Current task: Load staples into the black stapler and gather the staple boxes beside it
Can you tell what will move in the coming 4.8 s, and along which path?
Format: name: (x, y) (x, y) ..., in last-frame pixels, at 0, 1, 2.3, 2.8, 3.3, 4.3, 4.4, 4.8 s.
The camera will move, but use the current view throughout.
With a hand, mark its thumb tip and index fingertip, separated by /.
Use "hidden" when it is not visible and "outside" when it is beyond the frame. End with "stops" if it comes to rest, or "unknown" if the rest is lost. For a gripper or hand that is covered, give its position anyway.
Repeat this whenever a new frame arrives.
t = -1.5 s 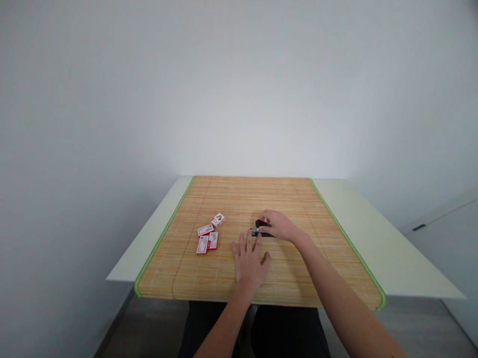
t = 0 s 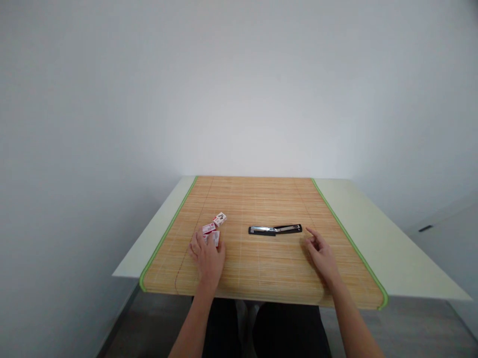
red and white staple box with red logo: (215, 239) (267, 255) (262, 255) (256, 255) (260, 256) (266, 254) stops
silver strip of staples: hidden hidden hidden (259, 253) (271, 253) (271, 260) (270, 262) (266, 265)
left hand: (219, 241)/(214, 233) (260, 262)/(259, 251) (252, 262)/(251, 252) (252, 263)/(251, 251) (252, 263)/(251, 252) (260, 264)/(257, 253) stops
right hand: (308, 240)/(309, 230) (280, 261)/(278, 258) (270, 257)/(268, 253) (260, 258)/(259, 256) (276, 255)/(276, 252) (276, 266)/(278, 265) (276, 267)/(277, 267) (272, 271)/(272, 269)

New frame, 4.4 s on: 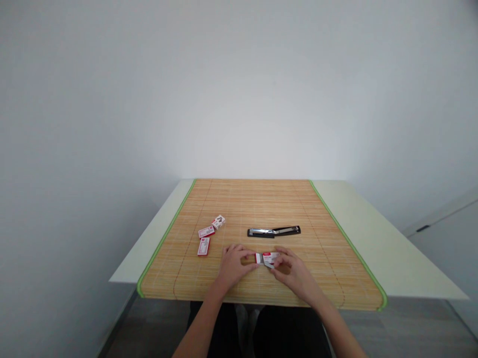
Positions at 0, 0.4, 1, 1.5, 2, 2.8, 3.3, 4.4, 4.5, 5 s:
black stapler: (273, 232) (273, 232) (273, 232) (272, 233) (275, 243) stops
silver strip of staples: (269, 265) (266, 268) (267, 265) (266, 237) (264, 242) (261, 242) (259, 242) (260, 243) stops
left hand: (260, 266)/(257, 254) (260, 265)/(258, 255) (260, 266)/(257, 253) (257, 240)/(256, 230) (259, 251)/(258, 241) stops
right hand: (275, 270)/(277, 270) (271, 273)/(272, 271) (272, 269)/(273, 268) (272, 241)/(272, 238) (268, 244)/(266, 241) (267, 245)/(266, 242) (265, 244)/(263, 241) (270, 246)/(268, 244) (271, 247)/(267, 245) (281, 246)/(276, 234)

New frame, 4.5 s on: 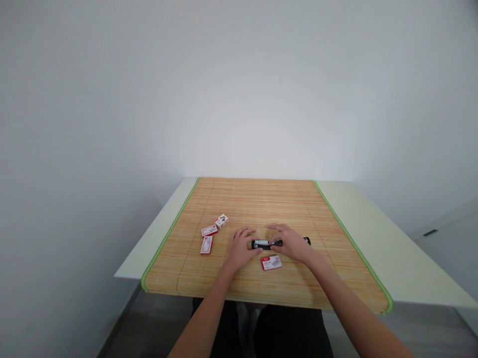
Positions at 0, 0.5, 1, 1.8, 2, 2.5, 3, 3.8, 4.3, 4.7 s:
red and white staple box with red logo: (271, 263) (271, 263) (271, 263) (271, 263) (272, 262) (256, 247) (255, 250) (263, 254) stops
left hand: (262, 251)/(261, 241) (262, 251)/(261, 240) (262, 251)/(261, 241) (255, 247)/(255, 237) (268, 264)/(270, 252) (264, 251)/(259, 242) (257, 262)/(253, 242) (266, 267)/(261, 246) (266, 267)/(262, 246) (245, 263)/(239, 238)
right hand: (274, 248)/(271, 246) (285, 247)/(280, 235) (293, 242)/(288, 233) (279, 245)/(275, 237) (283, 244)/(281, 236) (287, 244)/(286, 237) (284, 254)/(285, 242) (272, 265)/(272, 245) (273, 265)/(275, 246) (275, 266)/(277, 244)

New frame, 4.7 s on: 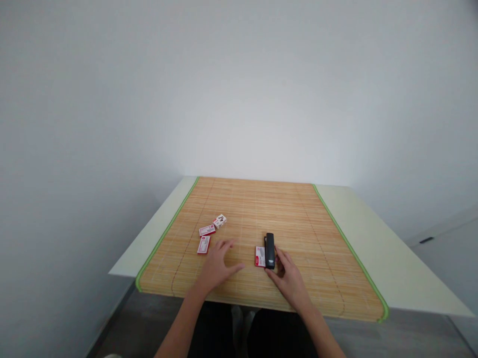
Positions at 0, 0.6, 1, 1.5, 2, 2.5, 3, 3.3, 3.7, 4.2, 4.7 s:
red and white staple box: (204, 245) (207, 255) (246, 252) (261, 255) (261, 256) (260, 255) (260, 255) (260, 255) hidden hidden hidden
red and white staple box: (207, 230) (207, 230) (207, 230) (207, 230) (207, 230) (207, 230) (211, 235) (222, 247) (259, 253) stops
left hand: (241, 264)/(237, 239) (206, 266)/(213, 245) (248, 265)/(249, 243) (265, 270)/(263, 247) (267, 272)/(264, 247) (262, 273)/(253, 240) (213, 242)/(209, 230) (226, 256)/(225, 242) (261, 267)/(261, 245) (264, 267)/(264, 244) (222, 220)/(220, 214)

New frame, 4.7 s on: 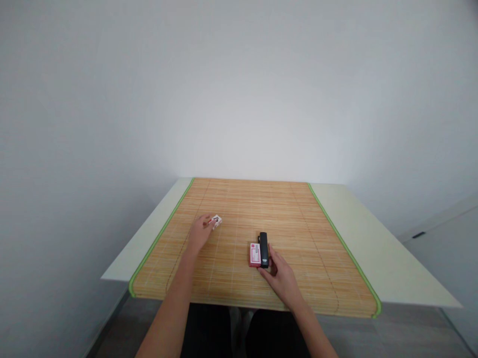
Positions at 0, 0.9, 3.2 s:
black stapler: (264, 250) (263, 249) (316, 243)
red and white staple box: (255, 254) (255, 254) (308, 247)
small white staple box: (215, 221) (249, 236) (301, 233)
left hand: (217, 221)/(215, 214) (249, 235)/(253, 230) unknown
right hand: (263, 268)/(269, 243) (262, 267)/(264, 246) (320, 261)/(320, 242)

